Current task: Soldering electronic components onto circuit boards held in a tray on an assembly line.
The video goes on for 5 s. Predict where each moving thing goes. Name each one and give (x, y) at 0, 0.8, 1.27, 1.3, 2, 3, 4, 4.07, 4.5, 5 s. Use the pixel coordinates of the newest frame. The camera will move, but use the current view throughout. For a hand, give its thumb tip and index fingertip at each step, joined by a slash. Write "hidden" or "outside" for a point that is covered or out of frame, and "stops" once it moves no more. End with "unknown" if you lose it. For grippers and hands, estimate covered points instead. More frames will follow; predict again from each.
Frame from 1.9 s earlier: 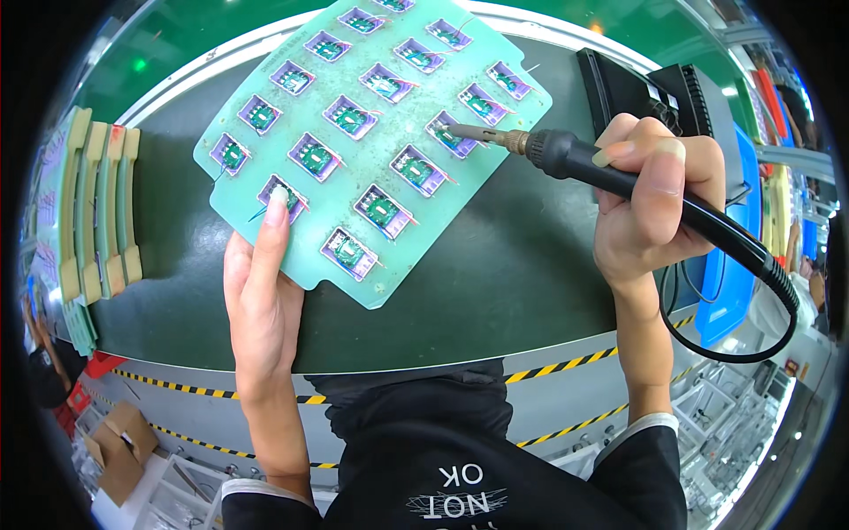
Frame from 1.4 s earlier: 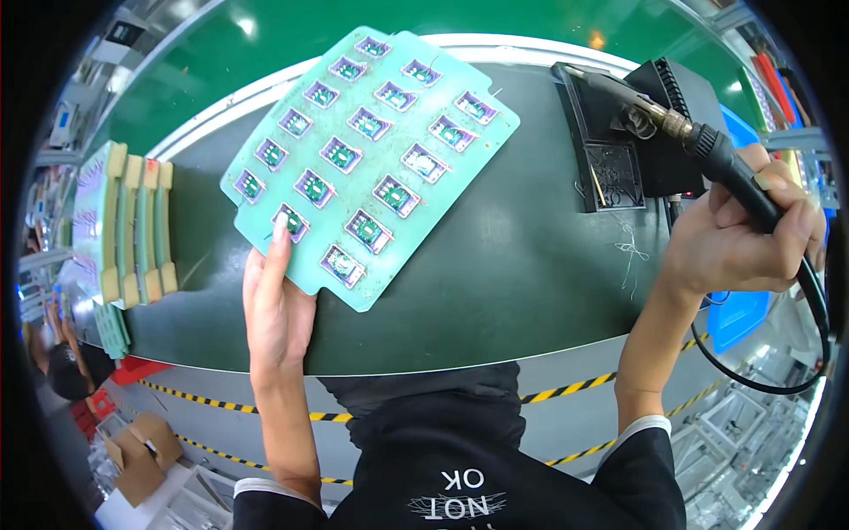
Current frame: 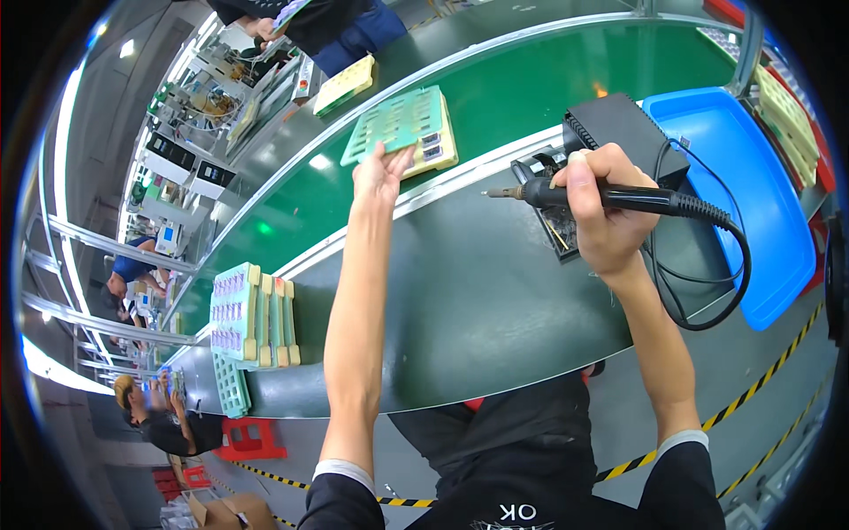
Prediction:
black soldering iron: (570, 196) (537, 219) (523, 217) (521, 219) (509, 221) (472, 228) (438, 311) (434, 317) (377, 338) (381, 344)
green tray cover plate: (394, 126) (172, 373) (233, 380) (232, 382) (222, 390) stops
green tray cover plate: (232, 311) (232, 311) (232, 311) (232, 311) (231, 320) (315, 360) (429, 350) stops
yellow tray of purple components: (241, 314) (241, 314) (241, 314) (241, 314) (239, 322) (322, 360) (435, 347) stops
left hand: (375, 144)/(388, 141) (175, 420)/(175, 407) (230, 417)/(247, 420) (228, 417)/(246, 422) (220, 348)/(230, 355) (265, 338)/(271, 314) (337, 295)/(344, 285) stops
right hand: (562, 162)/(570, 181) (567, 170)/(568, 204) (538, 169)/(544, 196) (536, 171)/(542, 197) (523, 178)/(527, 202) (494, 178)/(493, 213) (405, 285)/(424, 303) (402, 289)/(421, 304) (335, 324)/(359, 331) (343, 330)/(367, 335)

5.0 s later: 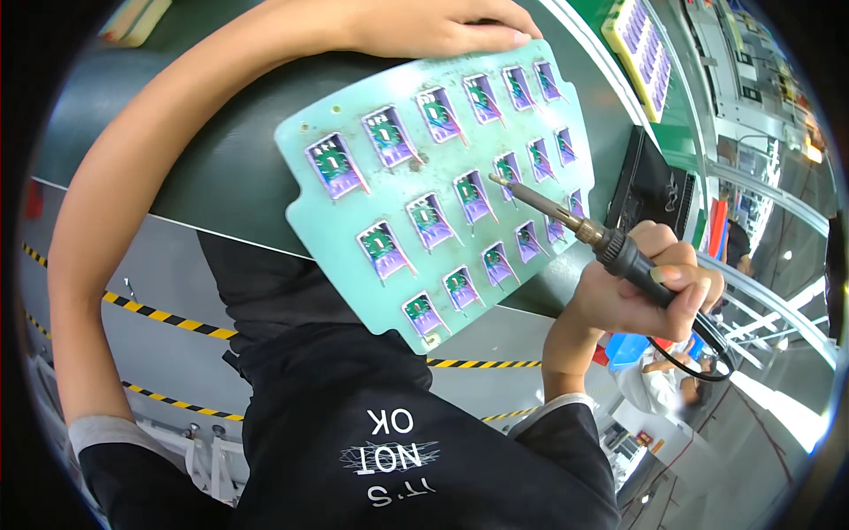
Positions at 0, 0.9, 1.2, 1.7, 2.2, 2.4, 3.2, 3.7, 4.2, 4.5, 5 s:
black soldering iron: (617, 254) (581, 252) (577, 254) (591, 263) (687, 239) (687, 245) (677, 229) (681, 224) (659, 227) (651, 228) (628, 225)
green tray cover plate: (451, 192) (426, 187) (425, 186) (417, 181) (391, 167) (380, 160) (416, 181) (418, 177) (398, 175) (385, 169) (374, 172)
yellow tray of purple components: (459, 197) (433, 194) (432, 193) (424, 188) (390, 174) (375, 169) (423, 186) (425, 185) (394, 183) (383, 175) (371, 178)
left hand: (526, 33)/(533, 32) (528, 35)/(535, 28) (523, 38)/(530, 28) (524, 39)/(535, 28) (540, 45)/(553, 34) (535, 42)/(550, 33) (522, 39)/(535, 33) (520, 38)/(533, 30) (506, 40)/(527, 39) (500, 35)/(519, 34) (508, 37)/(525, 38)
right hand: (706, 287)/(674, 282) (652, 273)/(635, 272) (652, 280)/(628, 276) (671, 303)/(645, 287) (736, 283)/(713, 270) (734, 281)/(711, 271) (726, 255)/(705, 253) (727, 246)/(705, 243) (720, 252)/(693, 248) (714, 253)/(690, 249) (678, 243)/(668, 240)

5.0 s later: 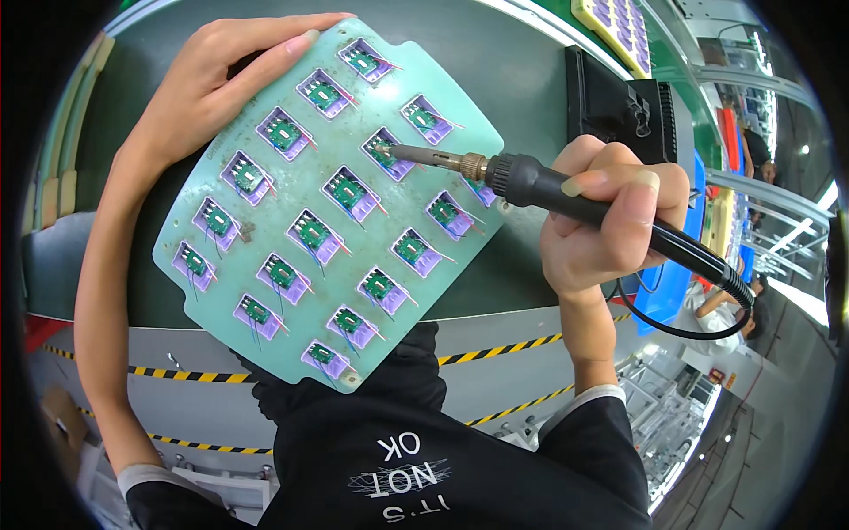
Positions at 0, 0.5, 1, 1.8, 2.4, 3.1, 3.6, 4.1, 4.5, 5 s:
black soldering iron: (537, 185) (521, 180) (519, 185) (522, 185) (566, 179) (607, 161) (561, 152) (556, 150) (572, 156) (553, 151)
right hand: (630, 185)/(618, 185) (612, 181)/(605, 180) (603, 191)/(600, 189) (599, 196)/(595, 186) (677, 208)/(650, 185) (702, 182)/(675, 179) (649, 147)/(623, 163) (636, 150)/(622, 155) (665, 155)/(629, 167) (631, 157)/(622, 159)

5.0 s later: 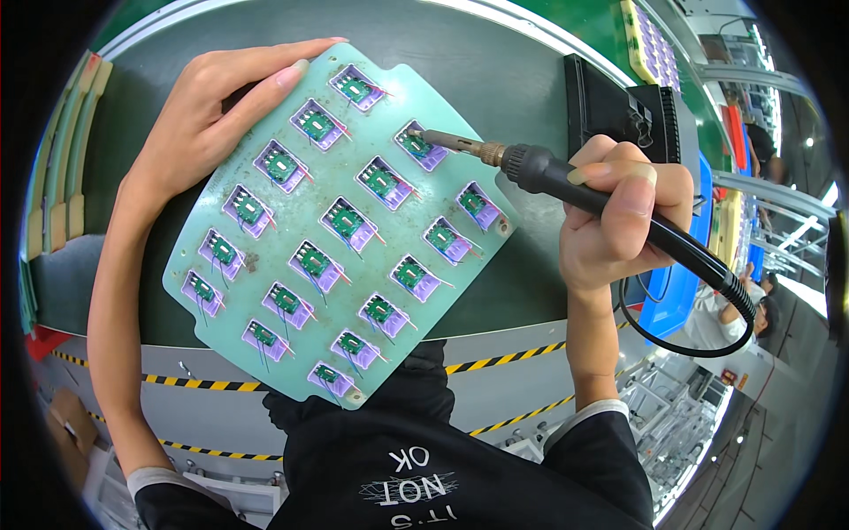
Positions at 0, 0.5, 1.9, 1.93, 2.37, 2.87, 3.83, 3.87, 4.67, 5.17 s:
black soldering iron: (550, 175) (555, 177) (548, 182) (548, 182) (630, 166) (626, 170) (615, 231) (616, 228) (619, 237) (575, 265)
yellow tray of purple components: (342, 228) (343, 229) (343, 230) (343, 230) (340, 229) (337, 236) (325, 223) (328, 222) (330, 234) (330, 234)
left hand: (296, 75)/(334, 53) (297, 77)/(336, 54) (296, 76)/(335, 53) (297, 75)/(335, 52) (293, 75)/(332, 52) (283, 78)/(324, 53) (286, 72)/(323, 51) (293, 66)/(326, 44) (303, 68)/(336, 36) (305, 62)/(336, 28)
right hand: (630, 179)/(622, 180) (635, 184)/(630, 182) (619, 178)/(616, 182) (619, 178)/(617, 182) (729, 193)/(685, 192) (723, 195)/(684, 196) (702, 246)/(669, 251) (702, 244)/(669, 250) (702, 250)/(666, 254) (668, 276)/(638, 275)

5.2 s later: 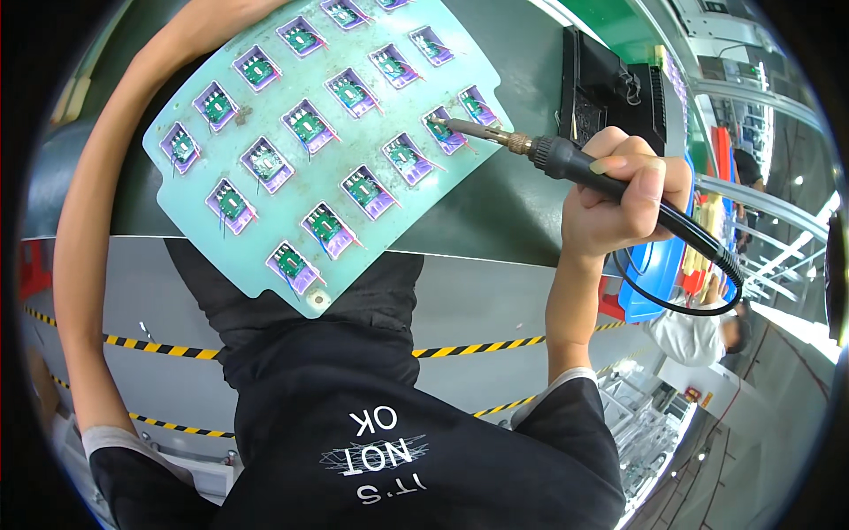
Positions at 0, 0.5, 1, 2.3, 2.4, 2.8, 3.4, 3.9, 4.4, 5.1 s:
black soldering iron: (565, 160) (565, 162) (624, 150) (654, 138) (643, 139) (685, 193) (692, 212) (691, 205) (660, 180) (612, 167)
green tray cover plate: (325, 135) (332, 133) (328, 139) (330, 125) (325, 126) (338, 52) outside outside hidden hidden
yellow tray of purple components: (321, 135) (330, 130) (322, 140) (314, 119) (315, 120) (382, 49) outside outside stops
left hand: outside outside outside (217, 212)/(218, 172) (222, 216)/(221, 175) (278, 122)/(294, 88) outside outside unknown
right hand: (656, 167)/(626, 176) (651, 168)/(624, 177) (701, 169)/(672, 171) (721, 159)/(692, 159) (707, 152)/(681, 159) (721, 209)/(700, 219) (721, 222)/(702, 224) (722, 217)/(702, 221) (703, 185)/(682, 194) (668, 157)/(650, 176)

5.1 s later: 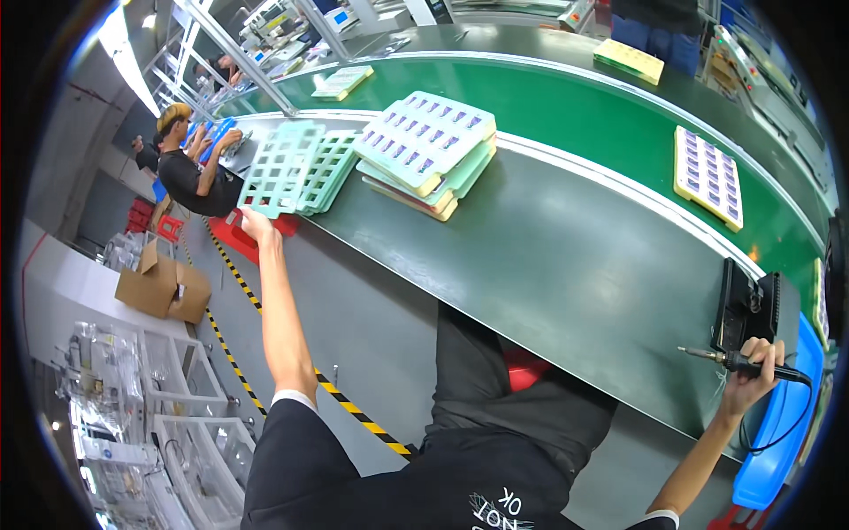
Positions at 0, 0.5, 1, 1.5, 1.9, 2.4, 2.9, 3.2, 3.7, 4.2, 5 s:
black soldering iron: (740, 363) (735, 363) (733, 351) (723, 337) (736, 344) (737, 350) (733, 342) (727, 330) (724, 293) (705, 290) (700, 289)
green tray cover plate: (281, 168) (321, 169) (324, 171) (324, 171) (324, 171) (324, 171) (324, 171) hidden hidden hidden hidden
component tray with green cover: (423, 138) (423, 138) (422, 139) (376, 176) (503, 240) (583, 291) (583, 298) (582, 304) (579, 302) stops
left hand: (242, 205)/(252, 197) (275, 193)/(284, 215) (375, 151)/(358, 164) (333, 193)/(346, 182) (453, 188)/(465, 178) (587, 161)/(582, 159) (598, 214)/(600, 213) (591, 220)/(593, 215) (590, 219)/(594, 214) (591, 224)/(601, 221) (592, 222)/(596, 221)
right hand: (772, 348)/(762, 365) (764, 345)/(756, 364) (763, 337)/(755, 356) (754, 326)/(747, 342) (767, 325)/(758, 341) (771, 330)/(757, 342) (764, 322)/(752, 335) (762, 308)/(746, 323) (754, 269)/(738, 285) (739, 265)/(724, 279) (738, 267)/(722, 281)

